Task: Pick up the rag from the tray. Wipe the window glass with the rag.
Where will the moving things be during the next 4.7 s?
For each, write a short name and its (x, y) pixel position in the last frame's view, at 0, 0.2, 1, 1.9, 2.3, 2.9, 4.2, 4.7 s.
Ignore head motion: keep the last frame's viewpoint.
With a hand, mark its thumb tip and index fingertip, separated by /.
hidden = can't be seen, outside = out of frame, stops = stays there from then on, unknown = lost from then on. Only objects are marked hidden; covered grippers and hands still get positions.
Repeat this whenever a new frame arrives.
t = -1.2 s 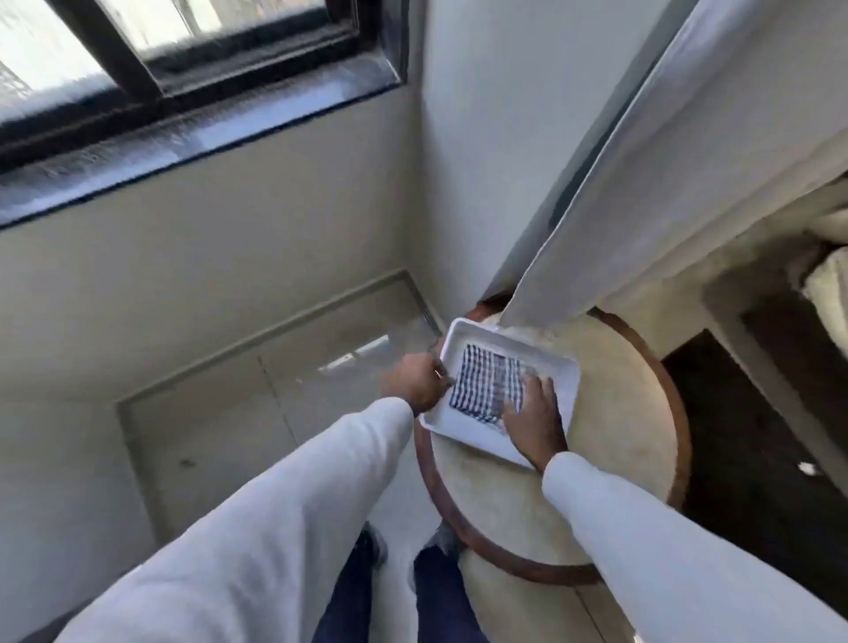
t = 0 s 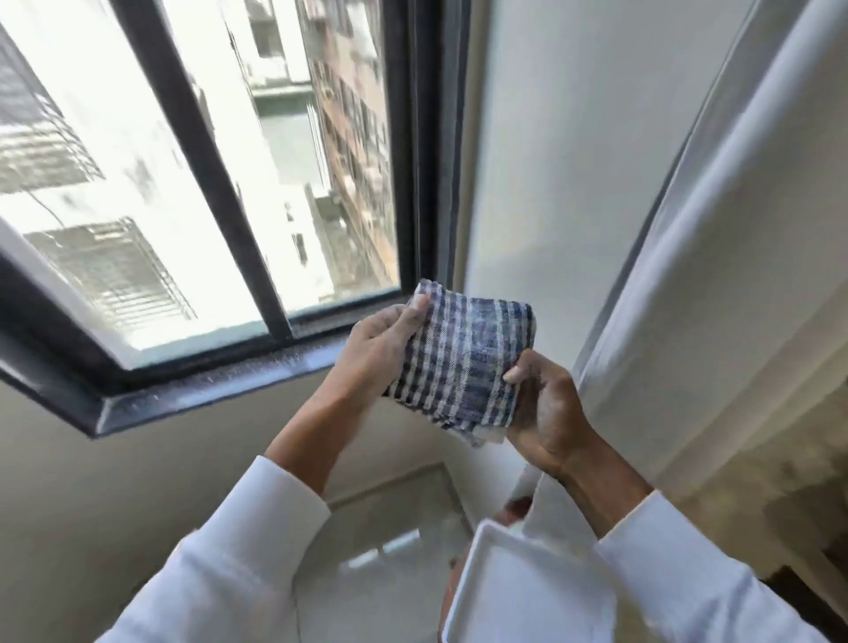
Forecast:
checkered rag: (461, 361) (386, 182) outside outside outside outside outside outside
left hand: (424, 297)/(444, 326) (307, 87)/(348, 117) outside outside outside outside outside outside
right hand: (504, 378)/(465, 349) (424, 147)/(384, 153) outside outside outside outside outside outside

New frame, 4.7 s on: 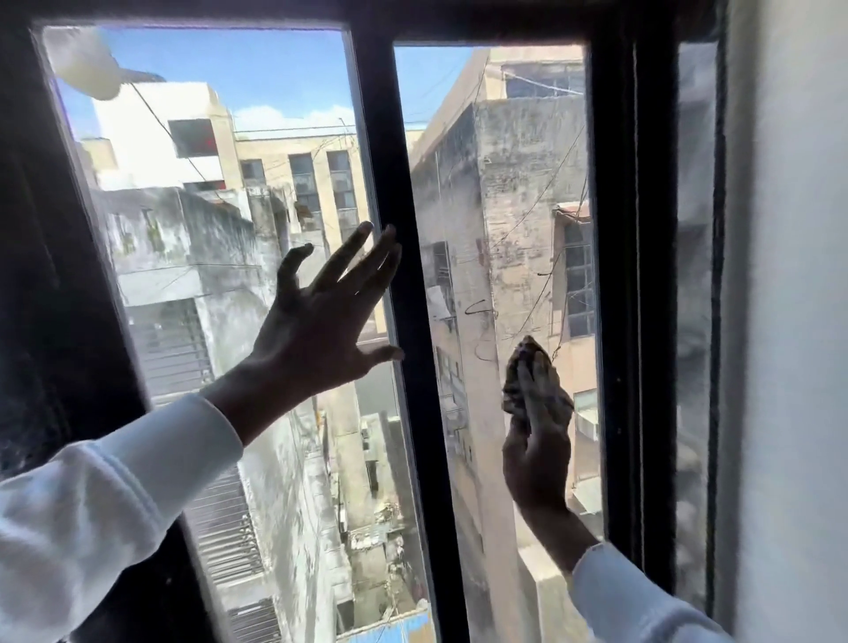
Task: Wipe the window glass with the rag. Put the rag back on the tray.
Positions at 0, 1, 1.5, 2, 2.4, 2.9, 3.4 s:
checkered rag: (534, 384) (570, 357) (555, 280) (478, 361) (554, 411) outside outside
left hand: (401, 350)/(390, 239) (406, 349)/(395, 235) (406, 350)/(396, 235) (404, 347)/(395, 232) (485, 420)/(455, 388) outside outside
right hand: (522, 410)/(527, 359) (533, 355)/(562, 322) (508, 266)/(540, 240) (442, 393)/(431, 347) (571, 353)/(541, 398) outside outside

